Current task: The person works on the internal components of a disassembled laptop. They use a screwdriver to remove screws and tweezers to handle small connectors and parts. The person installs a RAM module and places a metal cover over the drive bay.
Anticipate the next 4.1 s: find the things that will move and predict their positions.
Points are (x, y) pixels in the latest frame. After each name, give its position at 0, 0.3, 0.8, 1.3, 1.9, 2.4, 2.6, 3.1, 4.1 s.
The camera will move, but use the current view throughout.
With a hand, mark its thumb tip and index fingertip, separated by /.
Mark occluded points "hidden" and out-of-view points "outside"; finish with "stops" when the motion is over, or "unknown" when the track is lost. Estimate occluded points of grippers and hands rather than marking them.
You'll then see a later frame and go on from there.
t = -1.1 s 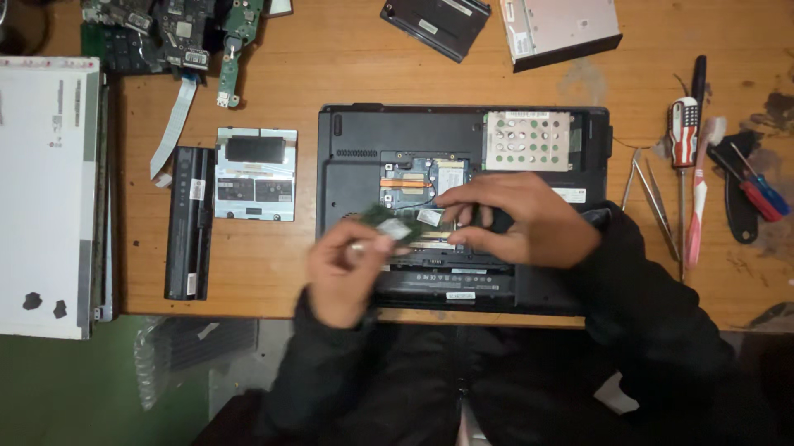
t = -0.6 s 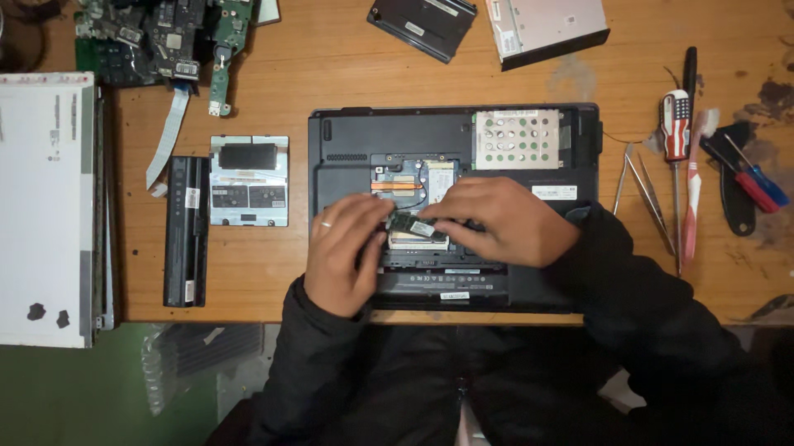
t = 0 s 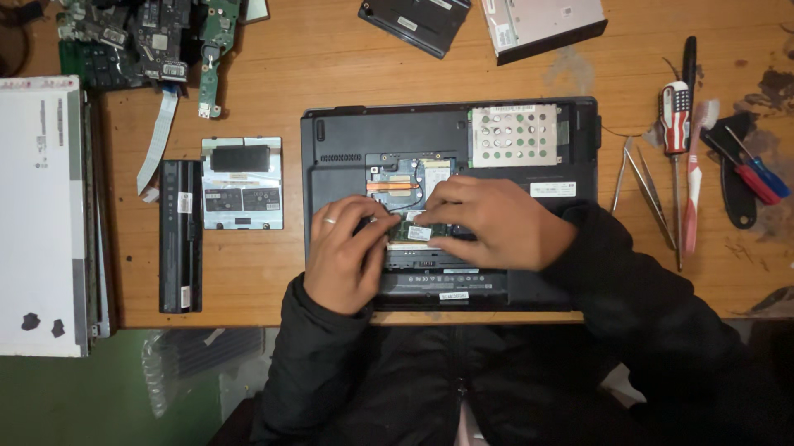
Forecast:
left hand: (381, 240)/(392, 217) (383, 239)/(392, 217) (379, 240)/(394, 222) (428, 284)/(397, 226) (420, 269)/(403, 224) (419, 270)/(406, 226) (420, 271)/(405, 225) (366, 258)/(348, 232) (245, 232)/(233, 221)
right hand: (436, 246)/(421, 221) (434, 247)/(420, 220) (440, 230)/(421, 223) (437, 270)/(426, 220) (438, 273)/(423, 221) (437, 272)/(425, 224) (438, 274)/(421, 223) (477, 204)/(490, 204) (555, 356)/(557, 339)

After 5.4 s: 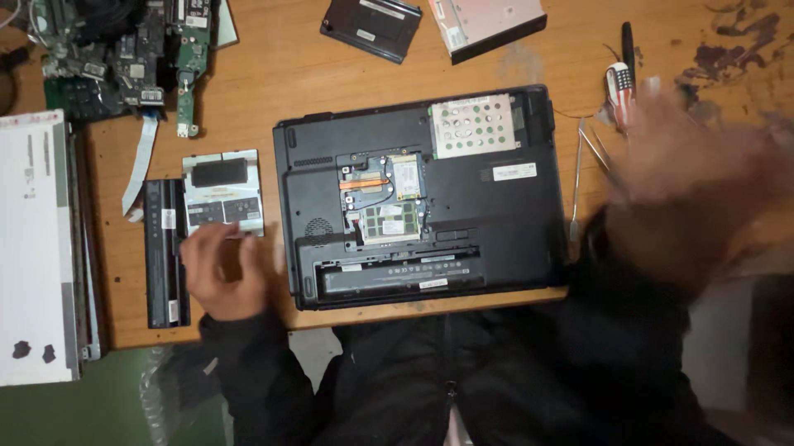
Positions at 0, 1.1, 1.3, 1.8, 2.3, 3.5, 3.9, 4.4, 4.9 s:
silver optical drive: (489, 22) (626, 49) (642, 171) (624, 213) (615, 215) (589, 198) (576, 195) (579, 195) (572, 196)
left hand: (249, 233)/(236, 223) (371, 294)/(349, 279) (374, 293)/(351, 280) (351, 278)/(317, 256) (322, 269)/(282, 242) (324, 275)/(291, 241) (327, 273)/(289, 245) (329, 274)/(291, 243) (319, 282)/(290, 243)
right hand: (568, 145)/(568, 144) (624, 131)/(648, 24) (647, 253)/(638, 156) (656, 272)/(603, 203) (649, 267)/(587, 207) (624, 256)/(560, 198) (604, 242)/(635, 153) (569, 251)/(630, 186) (596, 226)/(616, 194)

